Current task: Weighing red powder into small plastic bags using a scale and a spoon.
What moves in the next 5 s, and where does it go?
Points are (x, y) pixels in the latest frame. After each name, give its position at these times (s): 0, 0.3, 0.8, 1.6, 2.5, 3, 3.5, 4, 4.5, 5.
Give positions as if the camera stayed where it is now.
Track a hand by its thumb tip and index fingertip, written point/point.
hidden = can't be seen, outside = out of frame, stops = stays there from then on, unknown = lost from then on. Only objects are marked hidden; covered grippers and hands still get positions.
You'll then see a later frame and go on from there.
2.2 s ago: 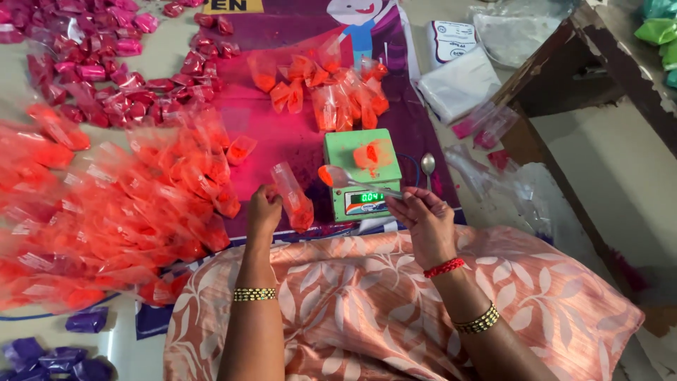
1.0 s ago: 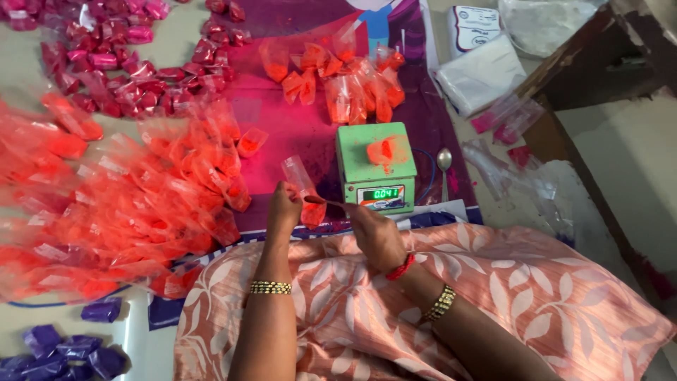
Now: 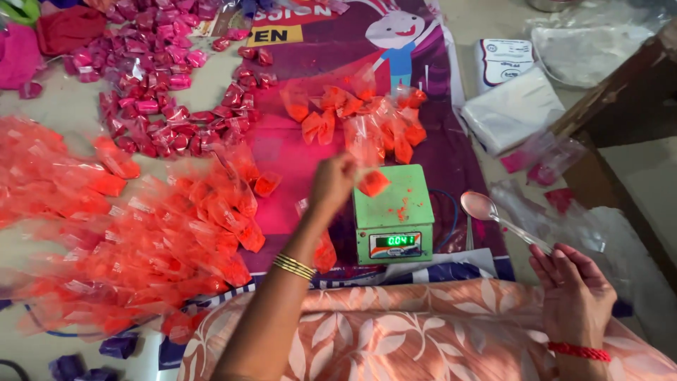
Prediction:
metal spoon: (506, 223) (497, 224) (495, 227) (495, 226) (490, 229) (491, 229) (496, 228) (504, 234) (509, 229) (494, 216)
small bag of red powder: (369, 180) (275, 143) (269, 153) stops
small bag of red powder: (311, 127) (311, 127) (311, 127) (303, 136) (313, 183) (314, 172) (338, 173) (395, 202) (396, 185) (396, 185)
left hand: (355, 163)/(355, 163) (268, 135)/(266, 134) (334, 136)/(323, 137) (303, 114)/(298, 112) (323, 186)/(308, 179) (312, 165)/(310, 170) (332, 157)/(329, 160) (392, 183)/(397, 191) (313, 232)/(318, 227) (301, 236)/(308, 232)
right hand: (564, 255)/(561, 248) (553, 253)/(551, 246) (553, 257)/(549, 253) (552, 251)/(548, 246) (549, 251)/(543, 245) (551, 251)/(546, 246) (557, 253)/(552, 245) (563, 262)/(559, 253) (566, 261)/(565, 255) (563, 253)/(562, 244)

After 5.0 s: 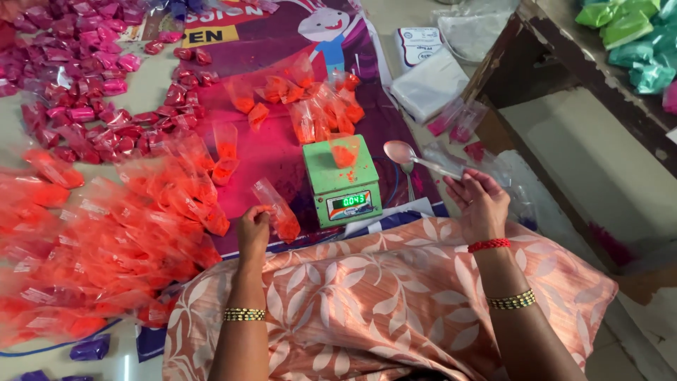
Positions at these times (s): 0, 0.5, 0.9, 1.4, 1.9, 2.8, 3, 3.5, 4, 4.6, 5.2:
metal spoon: (419, 161) (361, 139) (356, 145) (363, 151) (367, 152) (391, 147) (395, 150) (391, 147) (371, 139) stops
left hand: (266, 212)/(272, 209) (273, 213)/(278, 210) (316, 184)/(315, 176) (339, 173)/(327, 149) (342, 173)/(330, 151) (254, 191)/(251, 183) (258, 190)/(255, 185) (265, 194)/(267, 189) (274, 192)/(271, 185) stops
right hand: (467, 178)/(466, 173) (378, 142)/(377, 134) (371, 149)/(371, 141) (379, 154)/(379, 148) (395, 152)/(392, 150) (435, 158)/(433, 156) (441, 162)/(438, 159) (435, 159)/(432, 156) (408, 142)/(406, 139) (395, 146)/(394, 143) (402, 146)/(400, 144)

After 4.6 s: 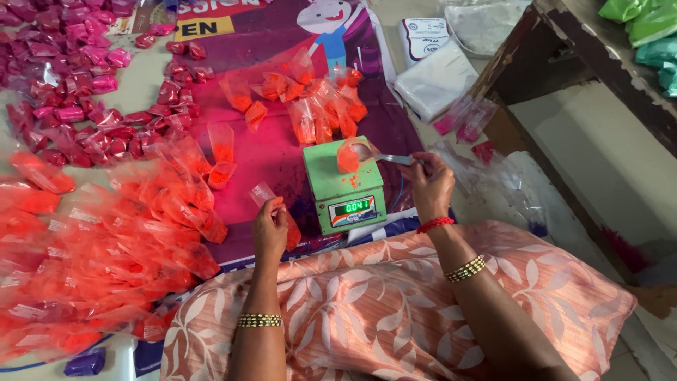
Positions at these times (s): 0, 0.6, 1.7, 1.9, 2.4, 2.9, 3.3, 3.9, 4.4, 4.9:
metal spoon: (383, 157) (384, 156) (414, 154) (439, 156) (444, 162) (447, 172) (446, 177) (447, 189) (447, 184) (448, 177)
small bag of red powder: (348, 158) (348, 158) (348, 158) (348, 158) (348, 158) (314, 160) (285, 162) (238, 165) stops
small bag of red powder: (255, 114) (255, 114) (255, 114) (255, 114) (255, 114) (255, 114) (255, 114) (265, 124) (275, 140) (279, 149)
left hand: (283, 208)/(280, 199) (283, 208)/(281, 200) (283, 207)/(281, 199) (283, 207)/(281, 199) (354, 179)/(347, 148) (305, 152)/(301, 151) (256, 152)/(245, 144) (266, 136)/(265, 137) (269, 132)/(268, 137) (278, 144)/(276, 146)
right hand: (414, 160)/(411, 156) (420, 160)/(418, 157) (462, 170)/(458, 167) (485, 174)/(483, 171) (487, 181)/(484, 178) (492, 189)/(489, 185) (493, 194)/(489, 189) (494, 205)/(491, 203) (495, 200)/(492, 198) (495, 193)/(491, 191)

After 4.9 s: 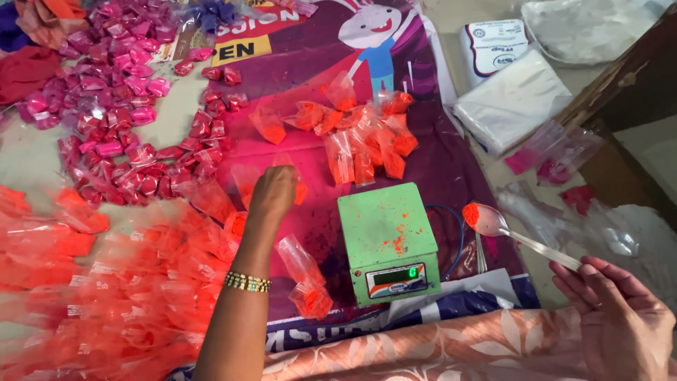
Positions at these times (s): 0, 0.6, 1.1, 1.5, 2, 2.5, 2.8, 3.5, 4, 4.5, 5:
metal spoon: (518, 237) (512, 232) (511, 232) (521, 235) (513, 235) (501, 236) (500, 232) (341, 272) (288, 294) (348, 268) (372, 237)
small bag of red powder: (295, 186) (320, 186) (379, 223) (372, 218) (372, 218) (372, 218) (373, 221) (353, 218) (353, 218) (353, 218) (364, 223)
left hand: (297, 177)/(296, 178) (317, 173)/(316, 173) (380, 228)/(375, 216) (281, 272)/(281, 264) (274, 268)/(277, 261) (366, 250)/(355, 224) (387, 234)/(377, 217) (288, 269)/(277, 262) (285, 265)/(278, 256) (285, 264)/(278, 256) (357, 241)/(347, 219)
right hand: (594, 273)/(588, 268) (591, 267)/(583, 257) (588, 270)/(583, 260) (590, 272)/(586, 262) (581, 270)/(577, 260) (569, 269)/(567, 262) (569, 268)/(566, 260) (403, 283)/(397, 275) (324, 301)/(319, 290) (412, 285)/(402, 271) (396, 242)/(393, 227)

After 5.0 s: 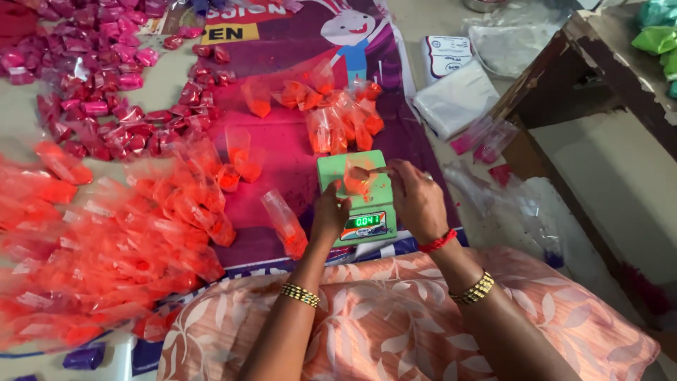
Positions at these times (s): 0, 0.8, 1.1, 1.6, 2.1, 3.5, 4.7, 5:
metal spoon: (376, 170) (378, 179) (396, 171) (460, 185) (460, 182) (456, 198) (450, 202) (449, 203)
small bag of red powder: (318, 131) (318, 131) (318, 131) (318, 131) (318, 131) (321, 141) (305, 121) (281, 188)
left hand: (348, 199)/(340, 181) (351, 202)/(344, 183) (343, 202)/(334, 183) (302, 206)/(299, 197) (321, 197)/(319, 186) (332, 138)/(328, 123) (308, 118)/(303, 118) (286, 181)/(283, 178)
right hand: (393, 173)/(391, 163) (408, 177)/(407, 170) (440, 175)/(436, 172) (508, 204)/(505, 201) (507, 202)/(502, 199) (506, 218)/(501, 213) (501, 222)/(497, 216) (498, 223)/(494, 219)

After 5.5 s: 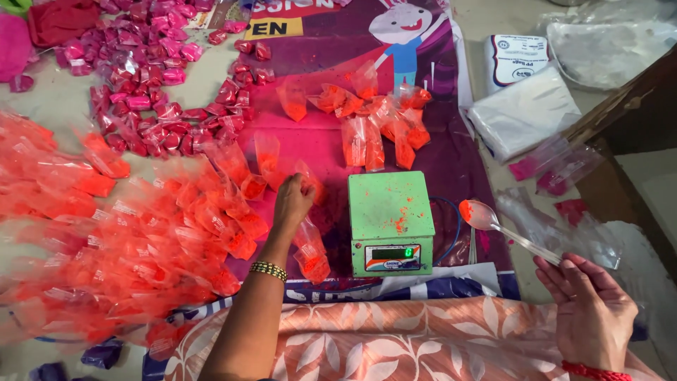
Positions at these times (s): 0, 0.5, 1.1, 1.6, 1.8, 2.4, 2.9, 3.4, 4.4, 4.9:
metal spoon: (508, 232) (500, 231) (499, 234) (499, 235) (503, 232) (503, 228) (518, 233) (497, 234) (482, 232) (484, 234)
small bag of red powder: (310, 184) (309, 187) (314, 201) (304, 187) (300, 182) (347, 179) (393, 199) (384, 191) stops
left hand: (312, 187)/(305, 184) (309, 172)/(305, 171) (317, 188)/(314, 190) (315, 196)/(306, 196) (302, 175)/(299, 174) (351, 173)/(349, 173) (397, 189)/(392, 181) (288, 244)/(290, 238) (339, 232)/(338, 221) (379, 183)/(373, 180)
right hand: (574, 267)/(569, 258) (564, 264)/(559, 256) (561, 264)/(556, 259) (565, 266)/(561, 258) (566, 263)/(562, 256) (569, 258)/(565, 251) (585, 269)/(581, 262) (558, 263)/(554, 256) (541, 262)/(537, 254) (545, 265)/(542, 259)

